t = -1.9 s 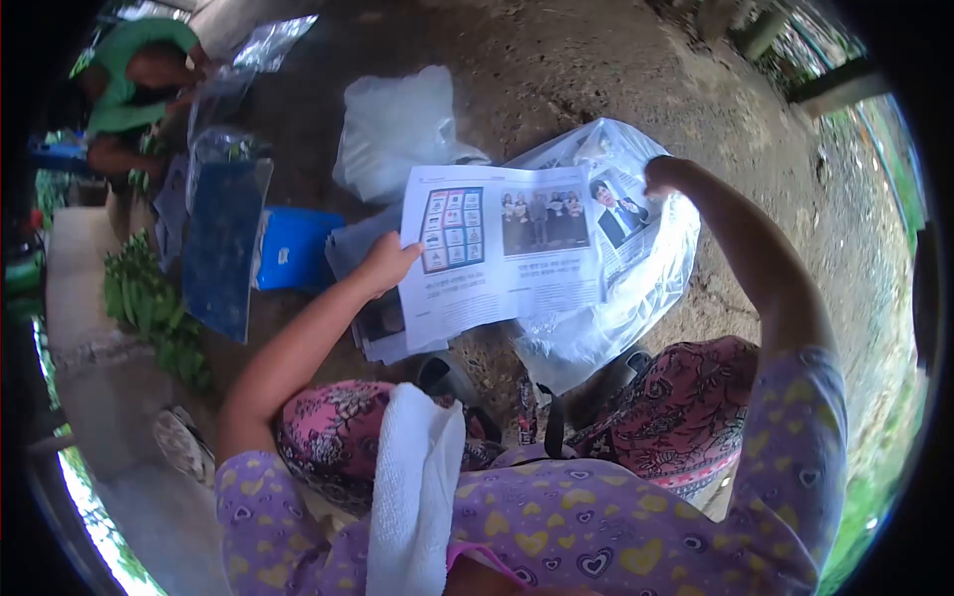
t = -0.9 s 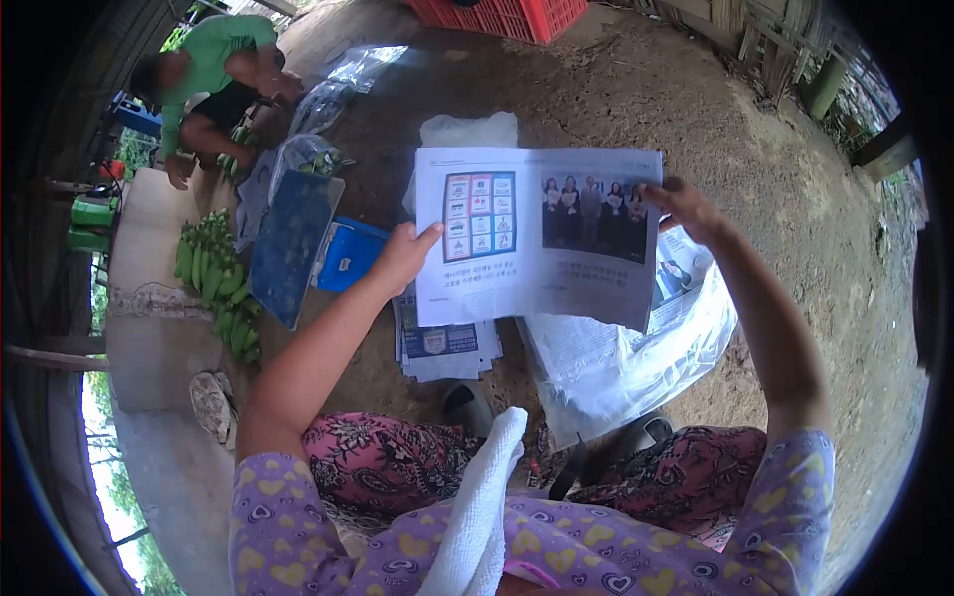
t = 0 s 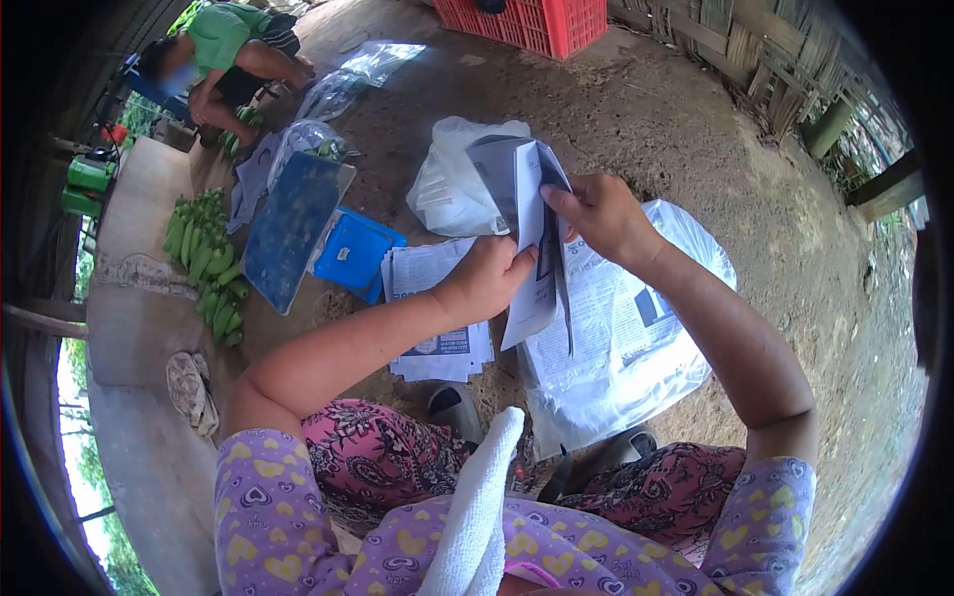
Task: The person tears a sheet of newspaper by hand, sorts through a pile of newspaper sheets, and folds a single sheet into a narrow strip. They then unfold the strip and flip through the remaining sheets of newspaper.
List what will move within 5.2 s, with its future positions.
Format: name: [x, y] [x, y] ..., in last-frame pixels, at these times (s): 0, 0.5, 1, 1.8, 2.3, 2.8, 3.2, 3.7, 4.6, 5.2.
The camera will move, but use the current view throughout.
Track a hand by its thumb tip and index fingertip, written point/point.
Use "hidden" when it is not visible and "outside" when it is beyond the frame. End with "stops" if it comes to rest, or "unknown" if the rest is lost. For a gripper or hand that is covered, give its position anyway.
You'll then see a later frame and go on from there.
bunch of torn newspaper sheets: [537, 246] [557, 267] [545, 256] [553, 269] [559, 271] [554, 277] [556, 282] [661, 222] [634, 269] [613, 300]
left hand: [530, 255]/[527, 259] [547, 253]/[548, 241] [533, 261]/[527, 249] [545, 264]/[548, 255] [549, 269]/[550, 257] [555, 248]/[536, 270] [549, 252]/[545, 262] [578, 238]/[586, 224] [604, 276]/[606, 273] [518, 328]/[554, 306]
right hand: [546, 191]/[563, 220] [538, 227]/[547, 239] [605, 218]/[602, 186] [598, 209]/[589, 164] [599, 206]/[593, 171] [591, 202]/[592, 187] [585, 212]/[584, 198] [734, 220]/[731, 210] [661, 319]/[661, 300] [655, 333]/[655, 319]

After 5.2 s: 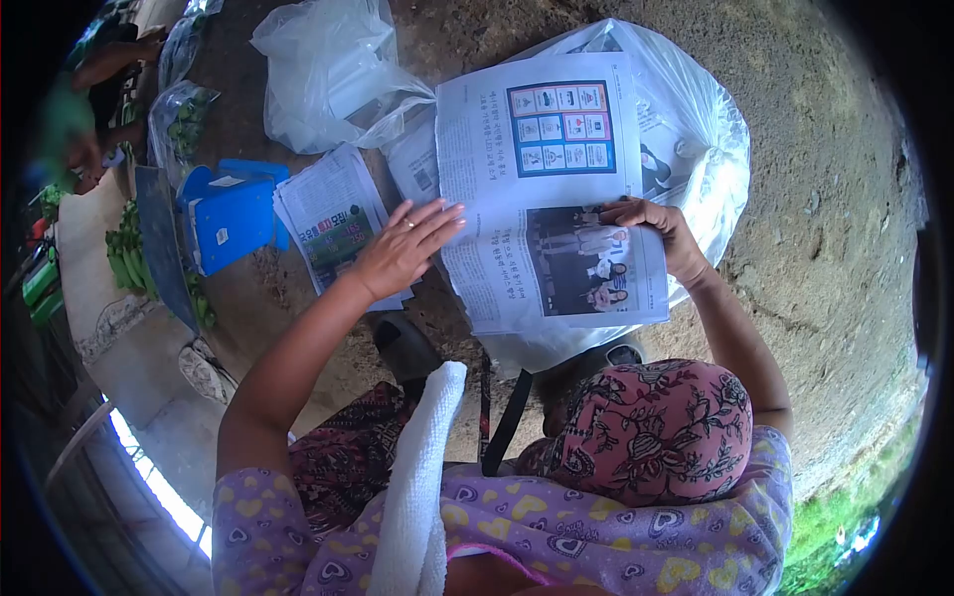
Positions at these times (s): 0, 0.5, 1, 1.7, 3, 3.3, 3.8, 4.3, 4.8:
bunch of torn newspaper sheets: [549, 201] [544, 172] [556, 172] [553, 171] [549, 169] [553, 169] [547, 172] [551, 172] [558, 177]
left hand: [426, 259]/[463, 223] [450, 189]/[453, 185] [480, 217]/[466, 239] [485, 220]/[471, 236] [486, 217]/[473, 228] [486, 217]/[472, 229] [489, 226]/[467, 219] [492, 237]/[482, 192] [512, 268]/[509, 213]
right hand: [620, 251]/[619, 231] [624, 172]/[622, 168] [645, 177]/[659, 188] [646, 165]/[661, 167] [651, 176]/[662, 159] [652, 174]/[659, 159] [651, 175]/[657, 159] [654, 179]/[654, 157] [562, 237]/[566, 203]

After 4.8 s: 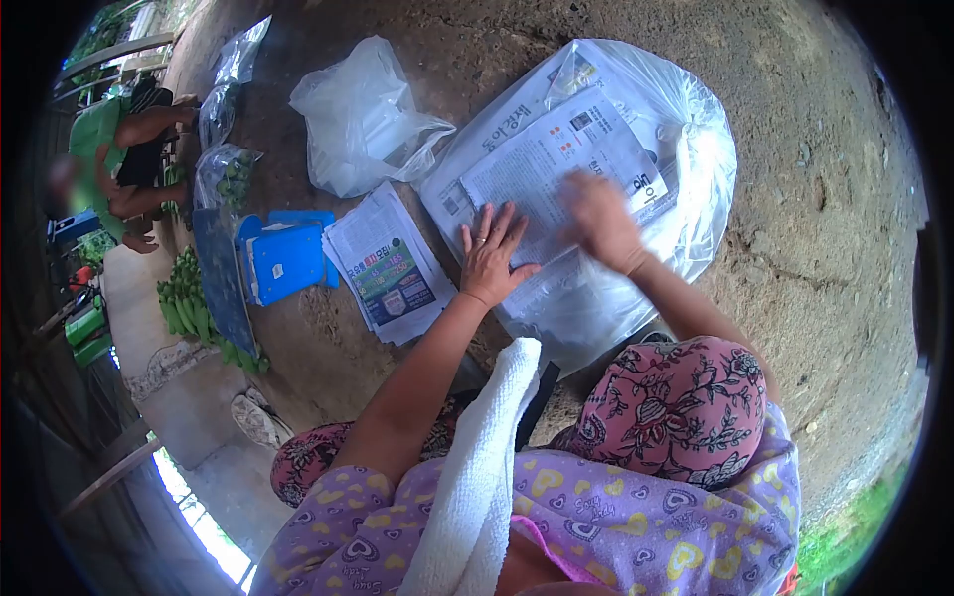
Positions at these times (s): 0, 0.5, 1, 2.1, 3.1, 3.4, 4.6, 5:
bunch of torn newspaper sheets: [558, 179] [557, 181] [561, 188] [553, 179] [570, 171] [573, 178] [574, 217] [519, 200]
left hand: [535, 267]/[525, 219] [536, 270]/[524, 219] [540, 276]/[525, 220] [542, 273]/[524, 216] [537, 250]/[540, 244] [540, 233]/[539, 229] [541, 219]/[499, 205] [239, 192]/[237, 186]
right hand: [569, 226]/[565, 195] [617, 225]/[634, 178] [606, 264]/[615, 212] [633, 234]/[643, 192] [593, 243]/[588, 230] [565, 229]/[571, 225] [610, 219]/[614, 199] [675, 205]/[684, 197]

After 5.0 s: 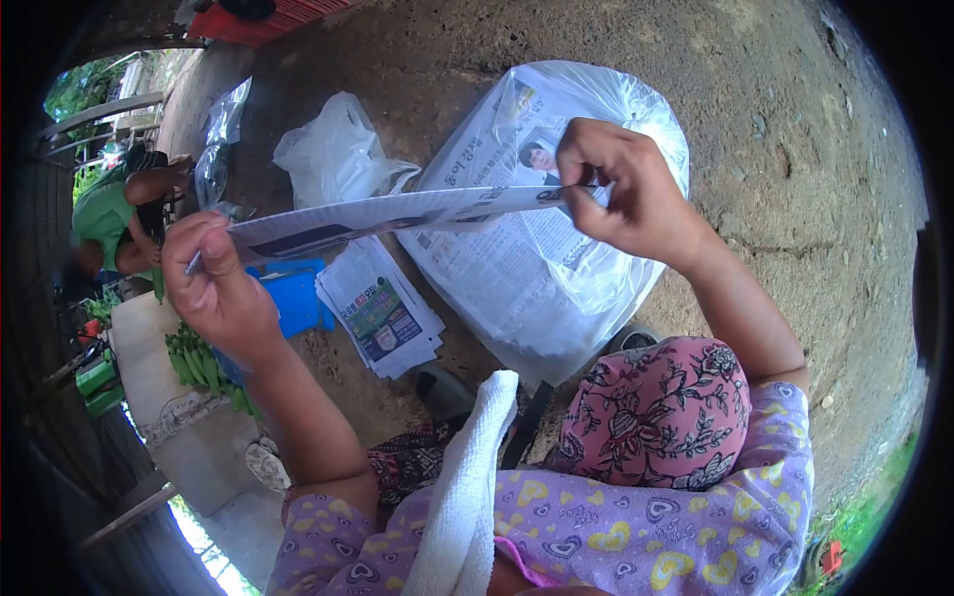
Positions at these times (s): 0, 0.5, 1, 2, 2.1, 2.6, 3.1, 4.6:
bunch of torn newspaper sheets: [410, 212] [433, 243] [434, 266] [423, 237] [424, 267] [447, 241] [394, 218] [539, 219]
left hand: [218, 229]/[218, 227] [437, 245]/[407, 244] [434, 278]/[395, 265] [378, 235]/[352, 245] [426, 236]/[396, 245] [450, 243]/[418, 254] [223, 230]/[244, 233] [540, 180]/[538, 197]
right hand: [578, 192]/[582, 182] [455, 254]/[451, 227] [453, 262]/[449, 252] [520, 195]/[516, 168] [443, 236]/[436, 208] [461, 249]/[456, 232] [564, 192]/[564, 184] [560, 189]/[553, 186]

